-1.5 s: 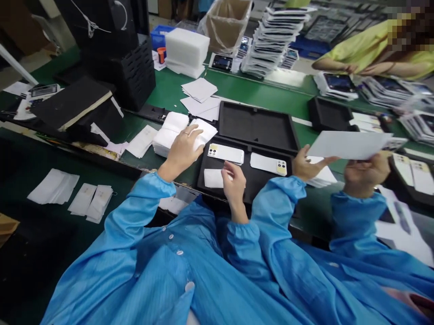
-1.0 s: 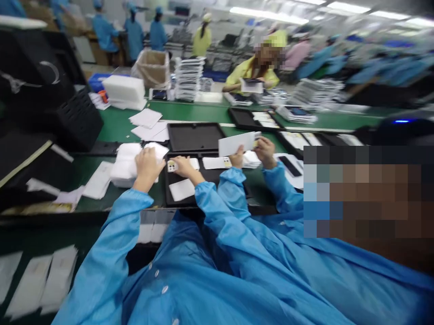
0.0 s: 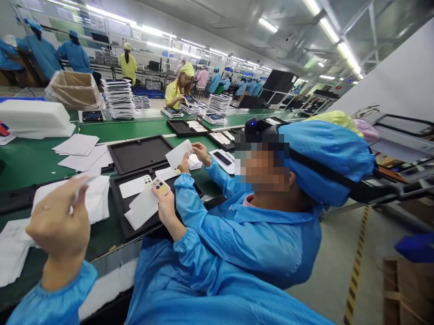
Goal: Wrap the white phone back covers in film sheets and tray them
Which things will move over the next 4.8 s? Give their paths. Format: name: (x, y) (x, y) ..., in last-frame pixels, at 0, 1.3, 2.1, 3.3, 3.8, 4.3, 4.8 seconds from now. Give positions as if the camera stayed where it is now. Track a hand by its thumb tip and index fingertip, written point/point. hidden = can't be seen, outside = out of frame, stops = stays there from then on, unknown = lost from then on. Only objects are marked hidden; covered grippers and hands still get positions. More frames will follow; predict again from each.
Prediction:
white phone back cover: (146, 204) (159, 227) (163, 226) (160, 216) (153, 222) (146, 226) (141, 235)
translucent white film sleeve: (84, 181) (120, 229) (124, 228) (119, 237) (124, 237) (127, 240) (132, 242)
left hand: (85, 189)/(82, 177) (119, 239)/(95, 242) (125, 228)/(129, 215) (130, 238)/(135, 225) (137, 239)/(138, 222) (138, 237)/(133, 218) (143, 234)/(136, 220)
right hand: (151, 188)/(155, 184) (161, 211)/(162, 209) (173, 213)/(168, 207) (169, 211)/(171, 199) (158, 223)/(168, 203) (153, 227)/(160, 204) (208, 152)/(205, 151)

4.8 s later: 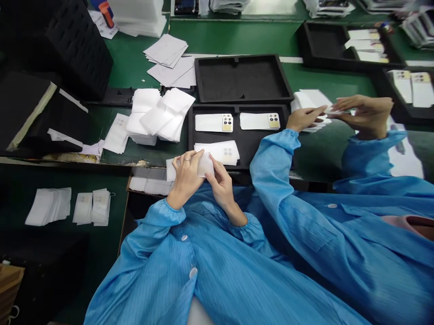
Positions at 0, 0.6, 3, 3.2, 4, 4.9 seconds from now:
white phone back cover: (199, 165) (187, 170) (129, 143) (117, 134) stops
translucent white film sleeve: (191, 167) (184, 172) (128, 145) (117, 134) stops
white phone back cover: (214, 123) (214, 123) hidden (222, 137) (227, 147) (227, 161)
translucent white film sleeve: hidden hidden hidden hidden (175, 105) (154, 149)
left hand: (205, 166)/(203, 151) (190, 179)/(185, 158) (132, 152)/(112, 146) (114, 135)/(94, 130) (171, 99)/(175, 93) (129, 151)/(139, 138)
right hand: (383, 91)/(378, 87) (199, 173)/(197, 168) unknown

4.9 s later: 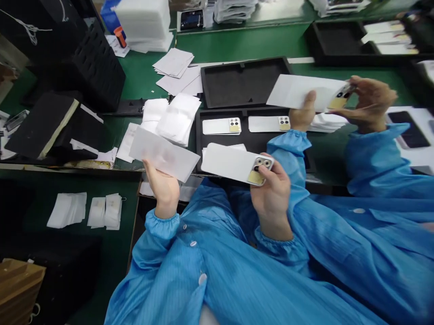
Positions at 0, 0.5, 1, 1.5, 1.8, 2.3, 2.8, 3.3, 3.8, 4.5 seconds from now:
white phone back cover: (237, 165) (220, 162) (231, 166) (226, 170) (226, 167) (197, 168) (179, 171) (174, 174) (177, 171) (178, 172)
translucent white film sleeve: (164, 154) (185, 167) (178, 165) (180, 165) (182, 167) (181, 168) (168, 167) (170, 173) (174, 171) (175, 172)
left hand: (141, 157)/(150, 144) (185, 160)/(192, 159) (184, 164)/(184, 161) (189, 164)/(186, 162) (197, 169)/(188, 164) (199, 169)/(192, 166) (181, 167)/(177, 158) (184, 169)/(188, 164) (193, 170)/(193, 167) (189, 170)/(189, 166)
right hand: (258, 165)/(261, 155) (239, 164)/(239, 159) (246, 165)/(248, 160) (240, 164)/(240, 157) (241, 162)/(242, 155) (214, 166)/(212, 161) (201, 176)/(194, 173) (198, 176)/(193, 173) (200, 172)/(197, 170) (195, 177)/(197, 175)

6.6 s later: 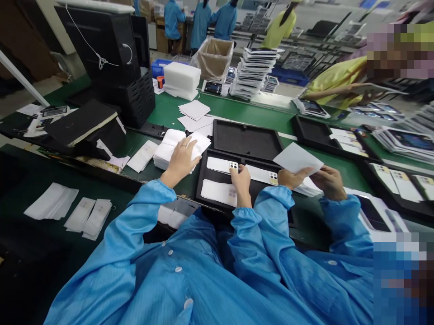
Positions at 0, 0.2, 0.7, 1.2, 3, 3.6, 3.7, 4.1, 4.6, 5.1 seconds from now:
white phone back cover: (222, 166) (221, 165) (221, 165) (234, 171) (224, 208) (226, 208) (228, 206) (233, 203) (230, 211) (232, 206)
translucent white film sleeve: (198, 144) (196, 143) (191, 140) (200, 188) (186, 186) (195, 187) stops
left hand: (198, 156)/(197, 142) (196, 154)/(198, 144) (191, 137)/(196, 131) (202, 193)/(206, 194) (181, 178)/(175, 175) (204, 193)/(200, 186) (205, 195)/(205, 192) (204, 196)/(208, 191) (203, 192)/(207, 191) (201, 196)/(208, 193)
right hand: (231, 168)/(237, 164) (229, 168)/(234, 164) (228, 168)/(233, 163) (242, 174)/(247, 171) (255, 189)/(259, 184) (282, 151)/(281, 154) (280, 151)/(284, 153) (316, 148)/(315, 147) (292, 161)/(296, 154) (245, 209)/(244, 203)

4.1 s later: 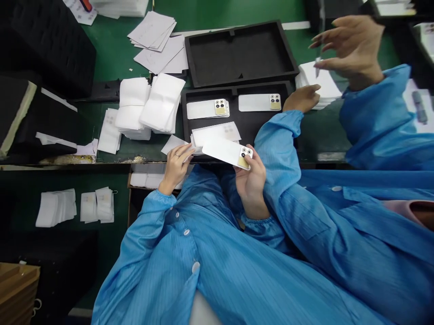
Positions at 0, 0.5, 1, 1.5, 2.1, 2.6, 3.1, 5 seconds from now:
white phone back cover: (227, 152) (225, 161) (225, 159) (226, 158) (224, 159) (219, 161) (212, 162) (113, 128)
translucent white film sleeve: (178, 147) (177, 149) (179, 150) (181, 151) (182, 152) (182, 154) (185, 158) (112, 130)
left hand: (193, 157)/(196, 150) (191, 154)/(196, 150) (191, 158)/(197, 152) (191, 162)/(200, 153) (197, 164)/(206, 157) (199, 171)/(205, 153) (192, 170)/(199, 148) (125, 137)/(106, 123)
right hand: (334, 30)/(332, 29) (296, 68)/(302, 54) (240, 157)/(239, 149) (241, 156)/(245, 146) (234, 160)/(242, 150) (230, 164)/(237, 155) (222, 162)/(228, 150) (318, 64)/(337, 52)

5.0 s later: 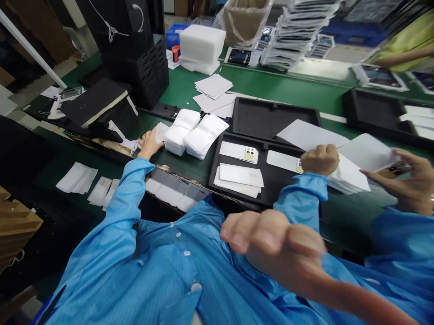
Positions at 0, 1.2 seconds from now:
left hand: (164, 144)/(155, 128) (315, 143)/(289, 139)
right hand: (353, 150)/(375, 148) (348, 166)/(375, 147)

